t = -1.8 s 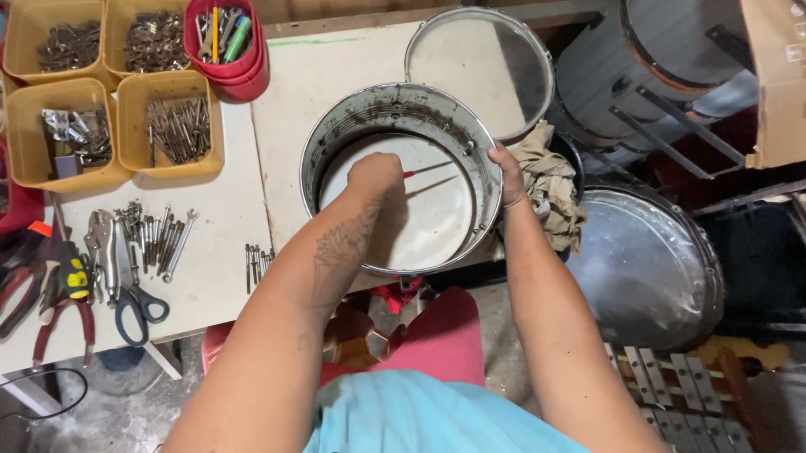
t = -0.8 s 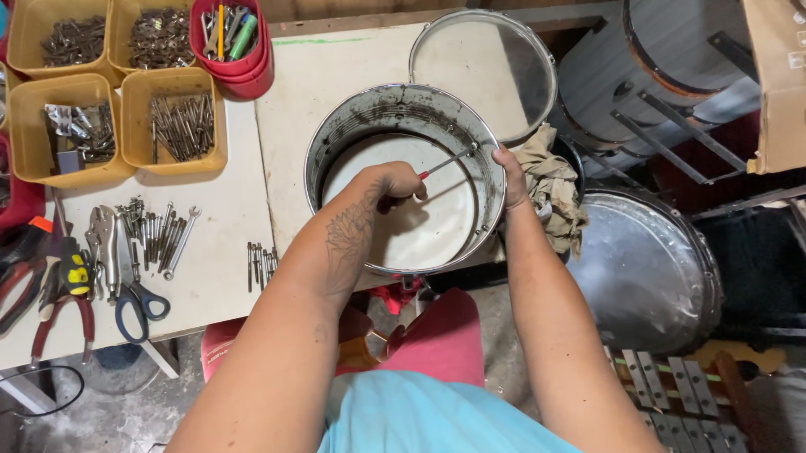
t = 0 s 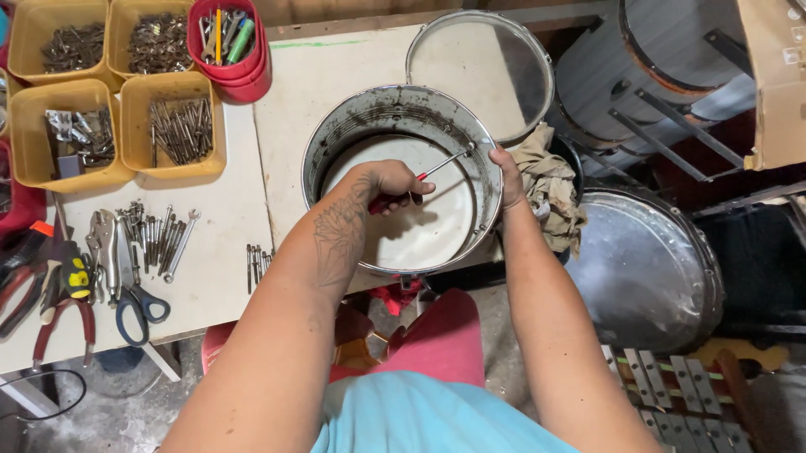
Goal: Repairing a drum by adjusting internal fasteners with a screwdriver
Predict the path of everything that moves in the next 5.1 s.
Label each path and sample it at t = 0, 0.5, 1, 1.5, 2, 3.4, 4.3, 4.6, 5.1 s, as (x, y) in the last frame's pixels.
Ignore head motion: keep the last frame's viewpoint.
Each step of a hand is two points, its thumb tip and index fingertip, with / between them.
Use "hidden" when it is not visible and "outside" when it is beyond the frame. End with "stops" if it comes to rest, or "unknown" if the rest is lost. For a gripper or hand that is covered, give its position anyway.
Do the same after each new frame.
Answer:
left hand: (431, 192)/(417, 204) (431, 186)/(412, 198) (418, 187)/(407, 186) (425, 176)/(416, 195) (424, 184)/(407, 192) (422, 178)/(410, 200) (425, 177)/(415, 196) (427, 176)/(418, 192) (431, 179)/(409, 188)

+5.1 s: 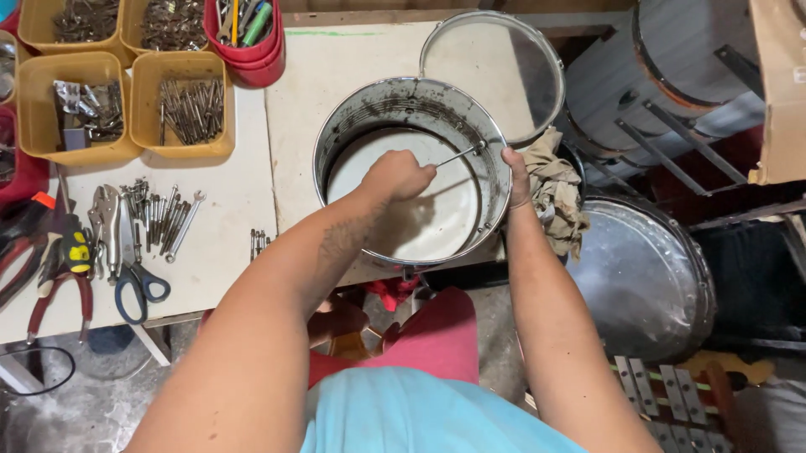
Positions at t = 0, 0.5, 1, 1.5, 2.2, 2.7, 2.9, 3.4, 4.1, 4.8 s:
metal drum shell with white head: (412, 171) (412, 170) (412, 171) (414, 173) (424, 171) (423, 186) stops
left hand: (436, 172)/(414, 179) (433, 173)/(415, 184) (432, 167)/(412, 172) (409, 178)/(404, 175) (429, 180)/(421, 176) (423, 183)/(411, 178) (426, 181)/(414, 179) (422, 183)/(415, 177) (438, 199)/(428, 209) (428, 203)/(419, 197)
right hand: (503, 144)/(483, 129) (505, 143)/(482, 130) (508, 146)/(490, 142) (473, 233)/(508, 211) (505, 151)/(509, 141) (496, 143)/(497, 133) (498, 143)/(499, 133) (498, 144)/(499, 134) (501, 141)/(501, 130) (494, 140)/(496, 126)

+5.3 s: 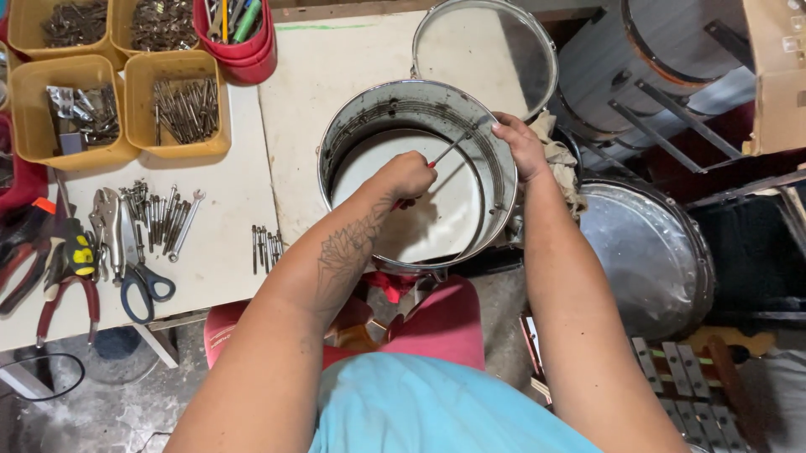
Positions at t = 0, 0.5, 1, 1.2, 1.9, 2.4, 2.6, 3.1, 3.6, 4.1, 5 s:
left hand: (434, 184)/(428, 191) (431, 180)/(427, 183) (431, 183)/(426, 183) (434, 182)/(426, 180) (440, 171)/(433, 184) (437, 175)/(426, 176) (438, 171)/(426, 177) (418, 180)/(415, 182) (423, 166)/(418, 165) (418, 173)/(411, 168) (420, 169)/(417, 158)
right hand: (495, 127)/(493, 114) (494, 128)/(493, 114) (495, 127)/(494, 114) (496, 127)/(495, 115) (493, 128)/(492, 115) (491, 128)/(490, 114) (487, 120)/(496, 111) (491, 217)/(513, 201) (501, 142)/(500, 118) stops

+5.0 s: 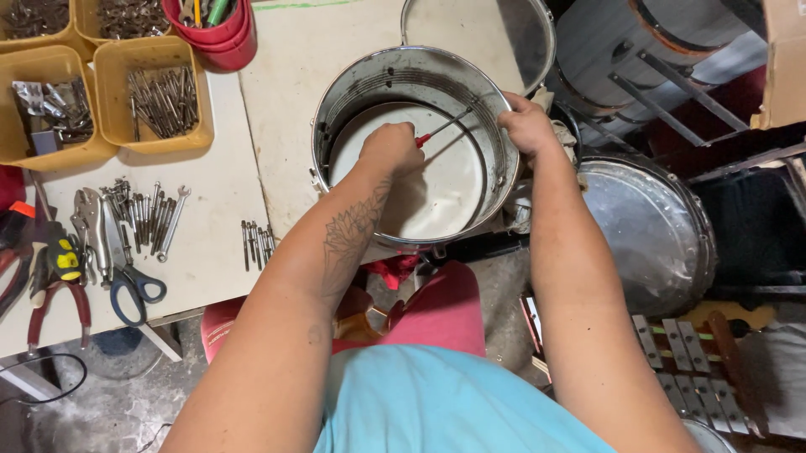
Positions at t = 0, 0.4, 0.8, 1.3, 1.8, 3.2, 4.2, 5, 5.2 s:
left hand: (414, 154)/(410, 142) (440, 160)/(425, 167) (436, 162)/(425, 171) (438, 151)/(422, 164) (429, 164)/(418, 171) (435, 165)/(427, 182) (428, 154)/(409, 156) (418, 154)/(407, 159) (420, 153)/(407, 159)

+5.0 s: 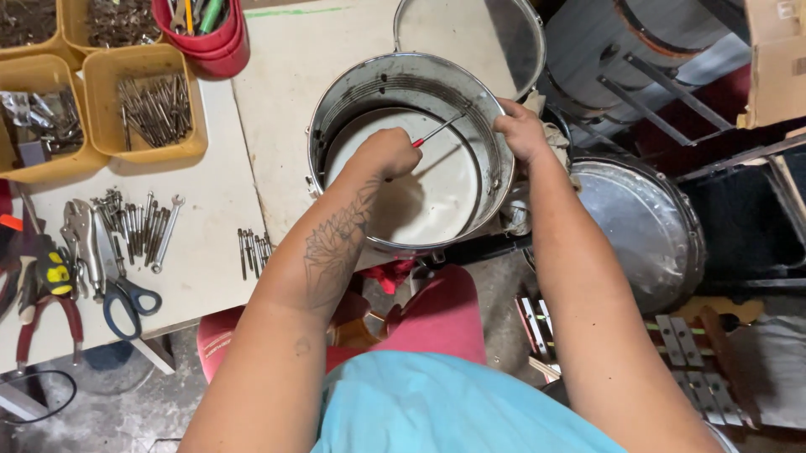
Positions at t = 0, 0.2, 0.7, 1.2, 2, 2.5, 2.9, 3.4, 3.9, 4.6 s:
left hand: (417, 156)/(406, 162) (419, 155)/(406, 161) (417, 152)/(404, 157) (419, 158)/(408, 160) (423, 156)/(408, 154) (435, 172)/(424, 176) (426, 155)/(415, 168) (425, 154)/(407, 162) (431, 155)/(416, 175) (426, 153)/(412, 175)

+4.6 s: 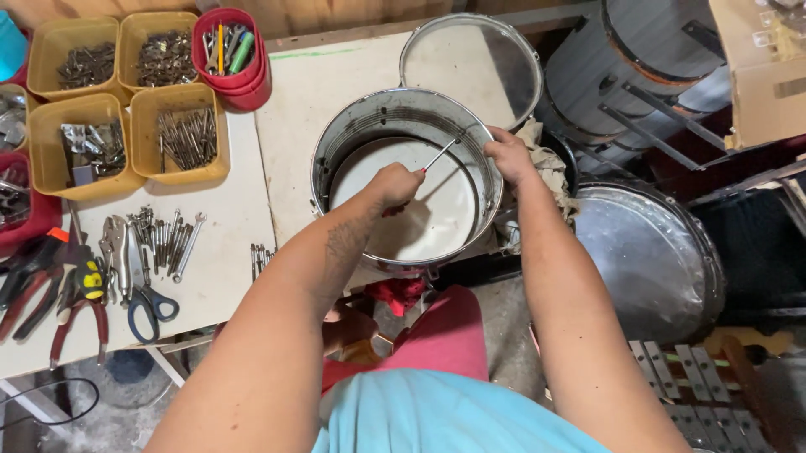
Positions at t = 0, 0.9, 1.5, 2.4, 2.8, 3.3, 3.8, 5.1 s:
red-handled screwdriver: (422, 171) (423, 171) (426, 172) (419, 171) (422, 177) (202, 179) (76, 282) (129, 268)
metal drum shell with white head: (407, 177) (407, 177) (407, 178) (409, 178) (414, 185) (414, 185) (423, 183) (455, 171)
left hand: (426, 181)/(414, 201) (422, 178)/(410, 187) (429, 174)/(423, 198) (422, 186)/(408, 187) (412, 196)/(408, 189) (196, 209)/(198, 191) (87, 319)/(71, 290) (186, 292)/(173, 281)
right hand: (479, 150)/(476, 128) (484, 151)/(480, 128) (485, 148)/(481, 127) (483, 141)/(487, 127) (506, 228)/(535, 214) (511, 241)/(532, 220) (449, 218)/(452, 204) (560, 210)/(601, 182)

